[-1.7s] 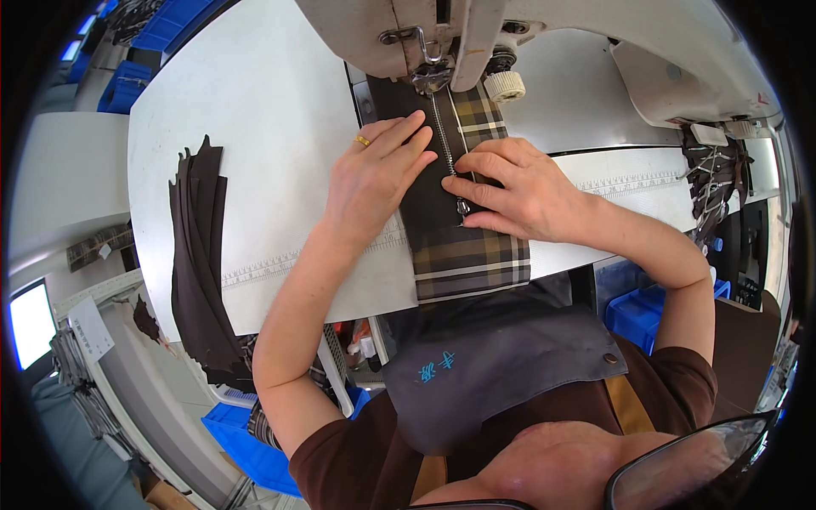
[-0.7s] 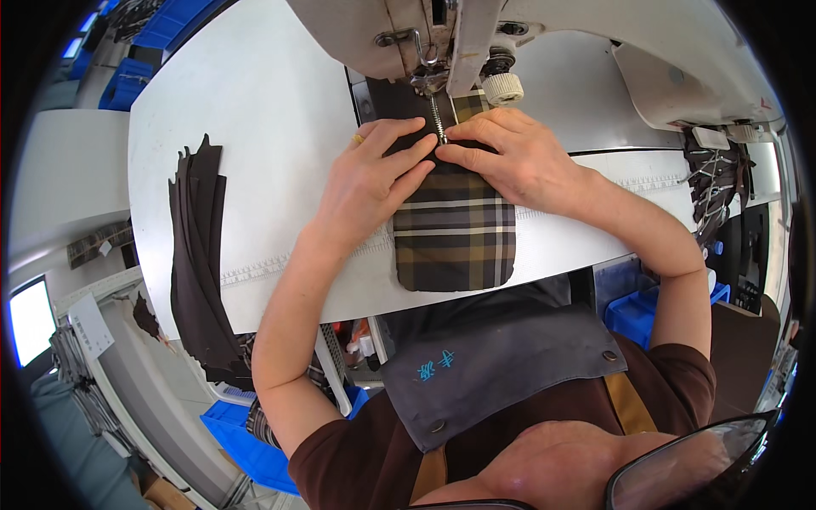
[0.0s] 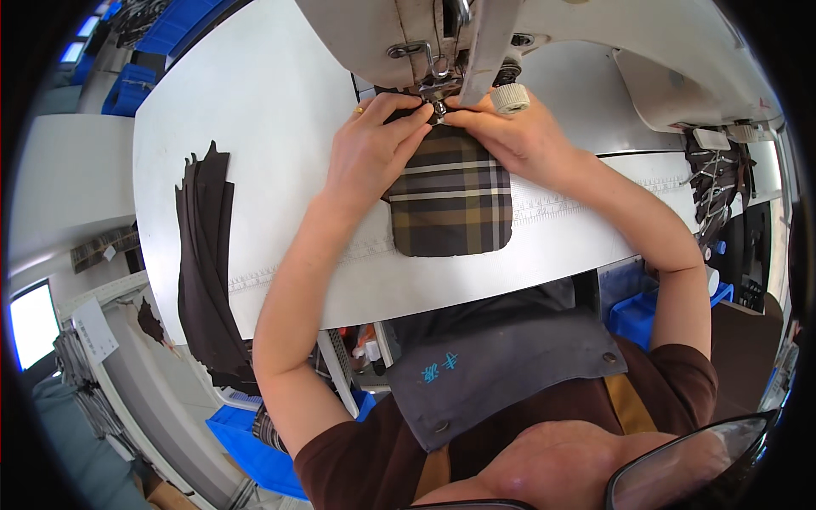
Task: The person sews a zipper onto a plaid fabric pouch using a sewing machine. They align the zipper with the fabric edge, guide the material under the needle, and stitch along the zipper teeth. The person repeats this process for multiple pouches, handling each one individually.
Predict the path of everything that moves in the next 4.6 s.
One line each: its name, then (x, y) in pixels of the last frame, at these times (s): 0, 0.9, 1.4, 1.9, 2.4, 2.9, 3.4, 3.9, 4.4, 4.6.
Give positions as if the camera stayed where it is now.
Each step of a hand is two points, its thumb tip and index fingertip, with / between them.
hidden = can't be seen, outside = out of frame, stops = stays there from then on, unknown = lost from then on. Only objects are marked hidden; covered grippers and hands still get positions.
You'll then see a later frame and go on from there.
plaid fabric pouch panel with zipper: (447, 172) (449, 175) (448, 177) (446, 177) (441, 179) (442, 179) (412, 152) (424, 179) (418, 180) (417, 180)
left hand: (425, 130)/(429, 112) (422, 127)/(431, 108) (419, 126)/(431, 108) (418, 132)/(419, 112) (414, 119)/(415, 105) (419, 112)/(415, 105) (406, 108)/(407, 100) (408, 109)/(407, 103) (413, 113)/(415, 107) (414, 116)/(416, 109)
right hand: (475, 130)/(452, 114) (463, 87)/(452, 100) (467, 82)/(457, 98) (455, 118)/(454, 106) (445, 127)/(440, 113) (465, 151)/(464, 133) (424, 180)/(424, 165) (441, 203)/(421, 154) (436, 216)/(409, 150) (435, 216)/(410, 149)

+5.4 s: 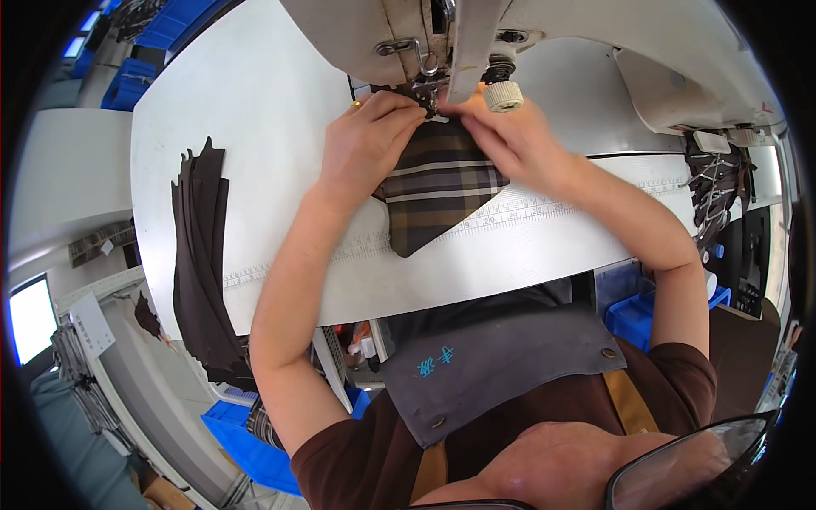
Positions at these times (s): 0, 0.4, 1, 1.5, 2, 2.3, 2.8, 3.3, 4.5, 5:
plaid fabric pouch panel with zipper: (437, 168) (436, 168) (437, 166) (432, 155) (431, 149) (432, 150) (422, 134) (291, 146) (449, 215) (452, 208)
left hand: (411, 121)/(418, 109) (400, 129)/(419, 114) (398, 127)/(423, 114) (401, 113)/(418, 104) (400, 112)/(417, 103) (394, 118)/(414, 106) (370, 30)/(358, 22) (213, 208)/(217, 182) (397, 193)/(400, 168) (406, 125)/(409, 100)
right hand: (467, 133)/(450, 120) (472, 129)/(432, 112) (474, 131)/(443, 115) (468, 120)/(439, 105) (468, 117)/(439, 102) (468, 118)/(446, 103) (472, 182)/(463, 147) (457, 179)/(442, 123) (454, 157)/(440, 145) (462, 156)/(440, 139)

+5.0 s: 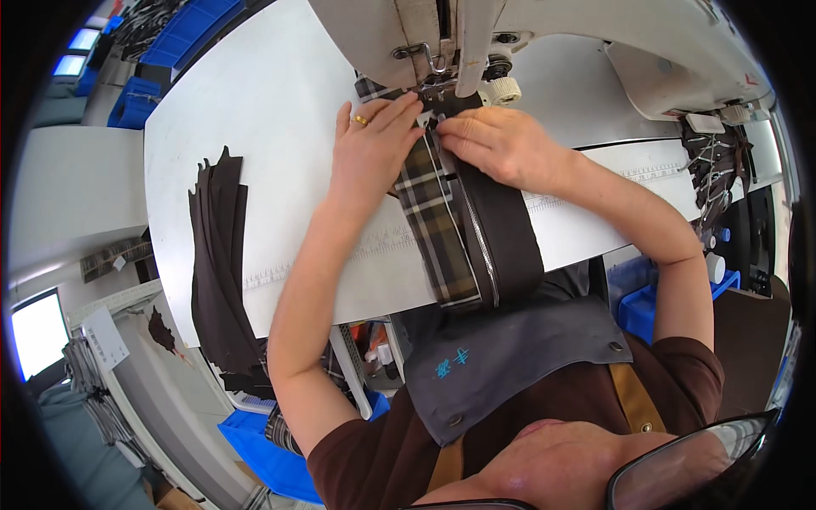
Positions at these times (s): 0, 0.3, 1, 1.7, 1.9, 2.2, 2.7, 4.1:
left hand: (416, 127)/(417, 103) (425, 141)/(423, 122) (407, 127)/(403, 128) (437, 163)/(434, 156) (458, 171)/(458, 170) (453, 179)/(456, 159) (421, 139)/(423, 115) (431, 144)/(431, 122)
right hand: (470, 154)/(449, 139) (470, 137)/(455, 125) (472, 139)/(457, 129) (473, 136)/(459, 125) (473, 133)/(459, 122) (472, 141)/(456, 129) (469, 136)/(451, 123) (474, 138)/(455, 122)

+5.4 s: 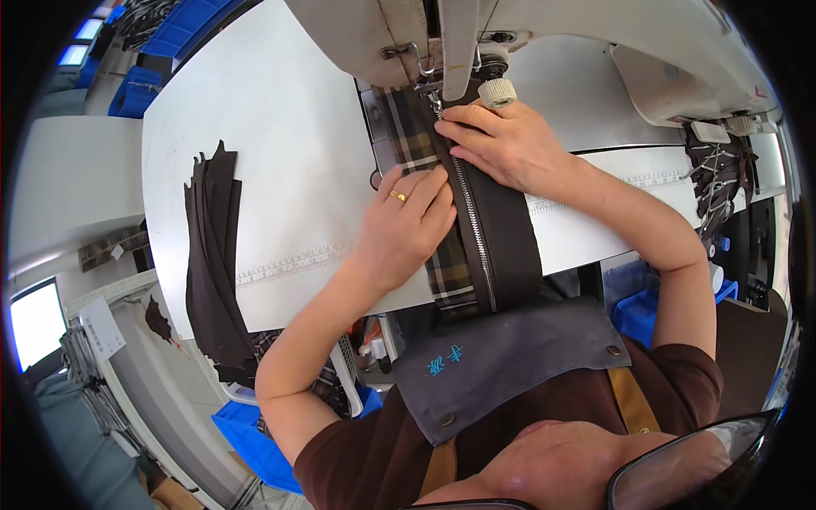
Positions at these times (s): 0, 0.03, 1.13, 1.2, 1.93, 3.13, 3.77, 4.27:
plaid fabric pouch panel with zipper: (469, 204) (469, 205) (467, 189) (465, 181) (462, 179) (476, 211) stops
dark brown fabric strip: hidden hidden (210, 292) (210, 292) (249, 277) (429, 226) (422, 216) (433, 219)
left hand: (444, 204)/(445, 185) (447, 211)/(449, 193) (422, 199)/(416, 175) (350, 213)/(339, 194) (258, 243)/(251, 230) (414, 155)/(432, 119) (406, 146)/(426, 117) (421, 164)/(439, 122)

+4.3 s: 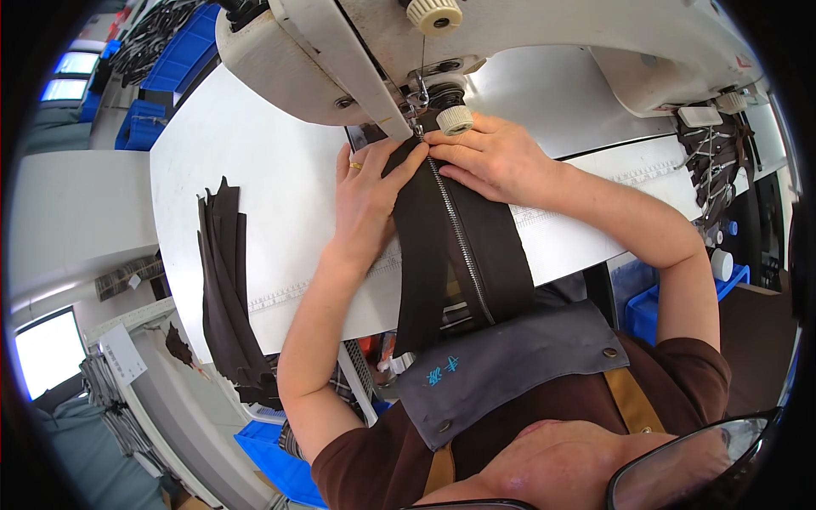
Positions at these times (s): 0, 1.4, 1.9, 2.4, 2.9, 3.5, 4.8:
left hand: (411, 186)/(423, 144) (429, 186)/(419, 141) (429, 184)/(418, 139) (429, 184)/(416, 140) (431, 185)/(421, 139) (427, 181)/(421, 137) (402, 189)/(422, 153)

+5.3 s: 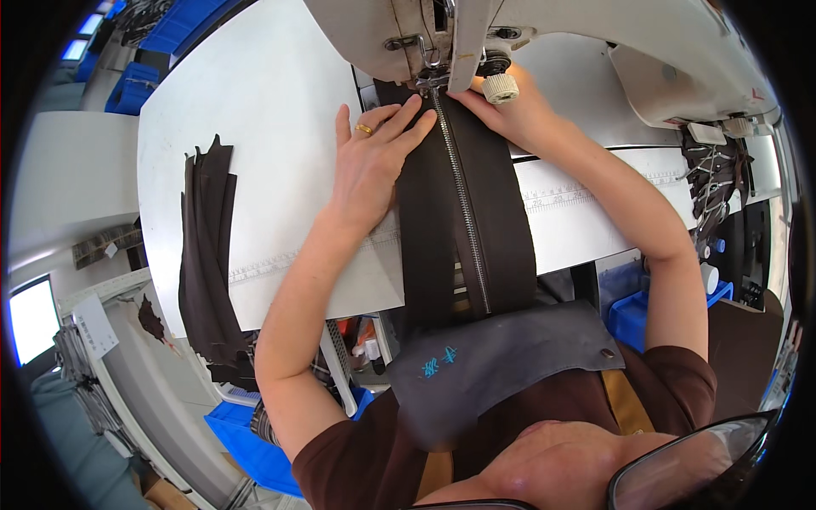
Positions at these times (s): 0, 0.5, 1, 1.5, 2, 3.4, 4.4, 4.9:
left hand: (408, 152)/(431, 113) (411, 152)/(433, 114) (438, 287)/(441, 240) (455, 302)/(468, 270) (451, 298)/(451, 278) (427, 274)/(446, 244) (420, 129)/(450, 113) (435, 153)/(430, 124)
right hand: (461, 100)/(451, 86) (481, 115)/(440, 94) (539, 273)/(506, 248) (513, 277)/(487, 249) (490, 270)/(473, 244) (493, 274)/(473, 255) (494, 281)/(474, 255) (494, 285)/(475, 263)

